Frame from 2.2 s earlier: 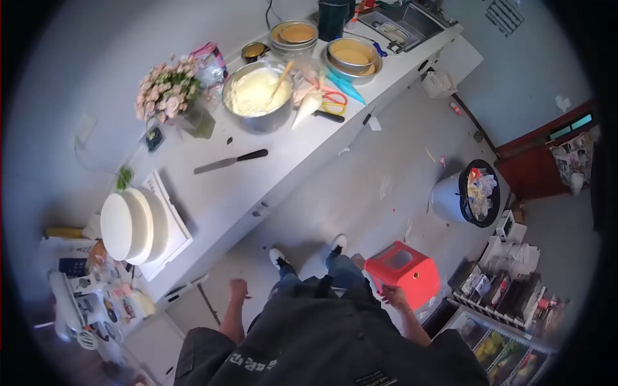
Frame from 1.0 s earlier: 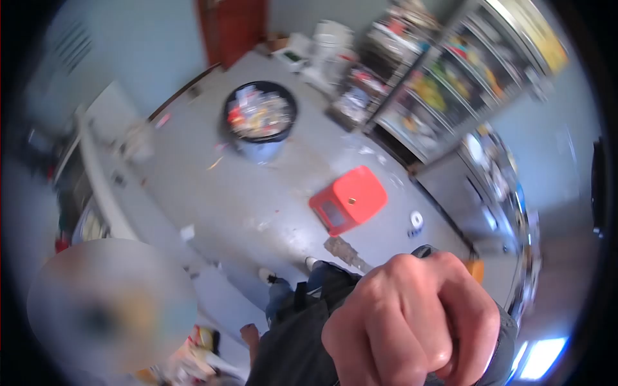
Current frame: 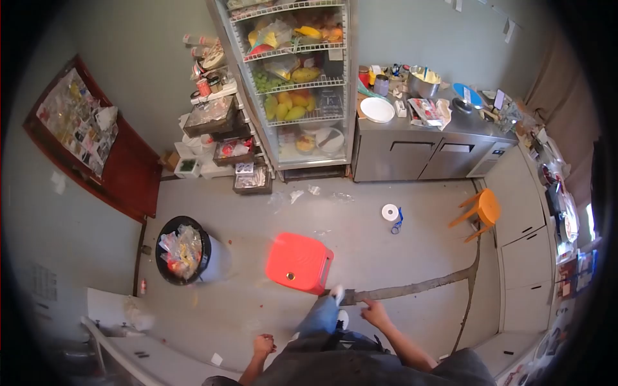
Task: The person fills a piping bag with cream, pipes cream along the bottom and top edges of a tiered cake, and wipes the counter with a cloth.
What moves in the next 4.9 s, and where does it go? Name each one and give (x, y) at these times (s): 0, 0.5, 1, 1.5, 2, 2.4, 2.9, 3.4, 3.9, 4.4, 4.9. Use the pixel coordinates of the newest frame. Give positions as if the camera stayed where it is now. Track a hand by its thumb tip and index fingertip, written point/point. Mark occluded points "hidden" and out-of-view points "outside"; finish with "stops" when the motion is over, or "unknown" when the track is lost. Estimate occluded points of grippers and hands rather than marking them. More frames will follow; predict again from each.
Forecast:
left hand: (271, 337)/(274, 337) (272, 269)/(275, 273) (252, 132)/(254, 131) (225, 78)/(224, 76) (233, 80)/(231, 79) (240, 79)/(239, 75) (244, 77)/(239, 74) (316, 155)/(316, 155) (355, 173)/(354, 174) (389, 146)/(385, 150) (431, 151)/(427, 157)
right hand: (363, 310)/(362, 300) (407, 309)/(405, 307) (376, 225)/(375, 226) (398, 230)/(396, 231) (400, 210)/(397, 211) (379, 230)/(377, 231) (378, 255)/(375, 257) (445, 246)/(442, 246) (449, 202)/(446, 203) (462, 115)/(460, 116) (443, 93)/(441, 90)

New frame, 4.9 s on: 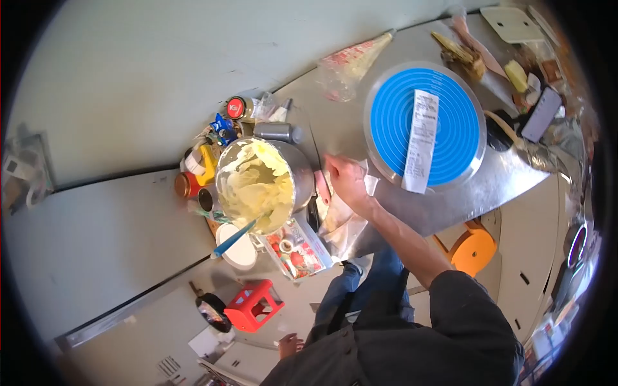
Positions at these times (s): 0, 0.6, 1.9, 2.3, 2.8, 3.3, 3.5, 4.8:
clear piping bag with red print: (279, 112) (262, 108) outside outside (220, 298) (218, 231) (219, 225) (223, 184)
left hand: (296, 336)/(297, 334) (353, 354)/(354, 352) outside outside (283, 334)/(261, 327) (240, 249)/(228, 242) (251, 240)/(235, 227) (208, 274)/(179, 265)
right hand: (335, 166)/(327, 159) (282, 114)/(280, 115) outside outside (190, 243)/(213, 246) (201, 197)/(230, 208) (204, 185)/(228, 207) (186, 171)/(208, 191)

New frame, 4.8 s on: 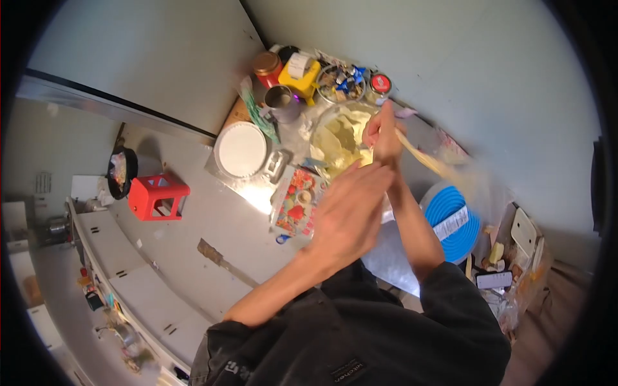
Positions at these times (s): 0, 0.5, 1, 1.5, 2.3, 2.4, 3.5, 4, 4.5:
clear piping bag with red print: (425, 159) (412, 237) (311, 290) (238, 335) (255, 334) (260, 332) (255, 329) (217, 342) (194, 363)
left hand: (375, 198)/(388, 176) (263, 256)/(265, 247) (292, 335)/(286, 317) (244, 342)/(242, 337) (230, 324)/(232, 320) (244, 318)/(246, 316) (227, 320)/(231, 316) (219, 356)/(220, 351) (204, 373)/(203, 368)
right hand: (384, 101)/(376, 130) (400, 164)/(376, 187) (312, 271)/(314, 270) (255, 345)/(254, 334) (283, 347)/(273, 340) (283, 344)/(274, 335) (288, 332)/(287, 330) (209, 324)/(213, 329) (179, 354)/(184, 354)

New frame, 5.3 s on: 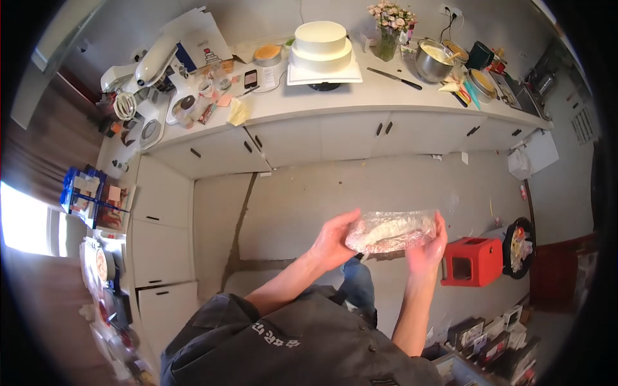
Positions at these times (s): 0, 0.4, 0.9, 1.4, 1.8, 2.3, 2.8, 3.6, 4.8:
clear piping bag with red print: (390, 232) (444, 132) (436, 66) (420, 60) (418, 58) (435, 59) (439, 63) (438, 62) (433, 47)
spatula with wooden handle: (452, 56) (452, 56) (452, 56) (444, 49) (448, 41) (443, 48) (448, 57) (448, 54) (454, 46)
left hand: (354, 209)/(370, 216) (421, 108)/(437, 117) (417, 52)/(428, 60) (412, 47)/(413, 58) (420, 47)/(416, 53) (427, 49)/(432, 57) (429, 53)/(431, 60) (429, 52)/(432, 60) (420, 38)/(428, 42)
right hand: (440, 212)/(431, 212) (462, 123)/(455, 124) (459, 75)/(457, 74) (452, 49)/(451, 47) (456, 39)/(456, 41) (454, 46)/(457, 51) (458, 55)/(459, 56) (458, 54)/(457, 54) (475, 49)/(471, 48)

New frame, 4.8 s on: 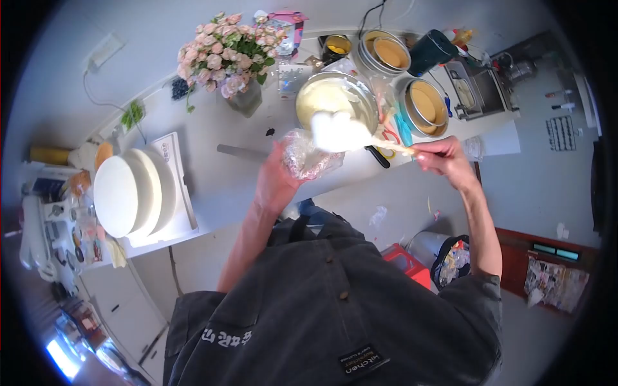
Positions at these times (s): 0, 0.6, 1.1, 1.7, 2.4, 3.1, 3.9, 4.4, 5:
clear piping bag with red print: (307, 157) (324, 161) (284, 161) (272, 163) (288, 143) (271, 156) (284, 144) (273, 147) (254, 192)
spatula with wooden handle: (367, 141) (372, 193) (383, 108) (345, 101) (336, 129) (357, 101) (333, 129) (365, 101) (358, 109)
left hand: (276, 141)/(300, 134) (295, 150)/(308, 134) (247, 152)/(269, 139) (232, 162)/(251, 144) (251, 135)/(275, 119) (232, 157)/(254, 139) (247, 134)/(269, 118) (233, 145)/(255, 129) (223, 211)/(235, 189)
right hand: (420, 158)/(411, 148) (392, 229)/(392, 213) (412, 134)/(408, 120) (365, 100)/(365, 100) (388, 140)/(379, 125) (384, 113)/(382, 109) (387, 136)/(377, 121) (415, 114)/(398, 97) (281, 154)/(270, 154)

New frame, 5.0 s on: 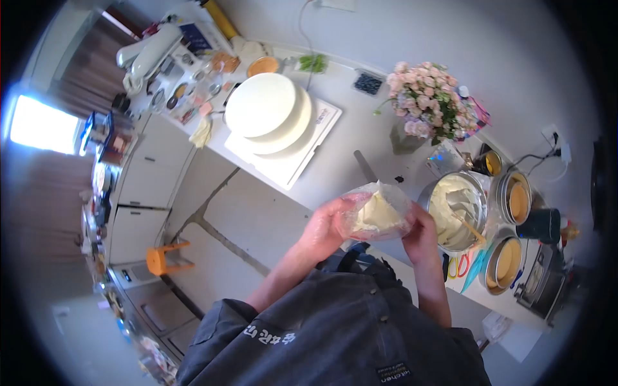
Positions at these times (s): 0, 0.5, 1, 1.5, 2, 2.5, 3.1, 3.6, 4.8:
clear piping bag with red print: (376, 212) (349, 201) (355, 208) (422, 250) (518, 299) (480, 234) (479, 213) (479, 217) (191, 266)
left hand: (349, 203)/(367, 198) (307, 196)/(315, 195) (336, 209)/(344, 200) (417, 249)/(435, 238) (512, 305)/(515, 289) (497, 264)/(492, 260) (496, 239)/(493, 234) (498, 244)/(496, 241) (222, 281)/(217, 277)
right hand: (413, 208)/(405, 200) (410, 205)/(406, 199) (374, 224)/(372, 213) (419, 269)/(468, 250) (488, 272)/(498, 263) (487, 233)/(491, 222) (493, 212)/(493, 198) (503, 214)/(500, 197) (199, 259)/(200, 245)

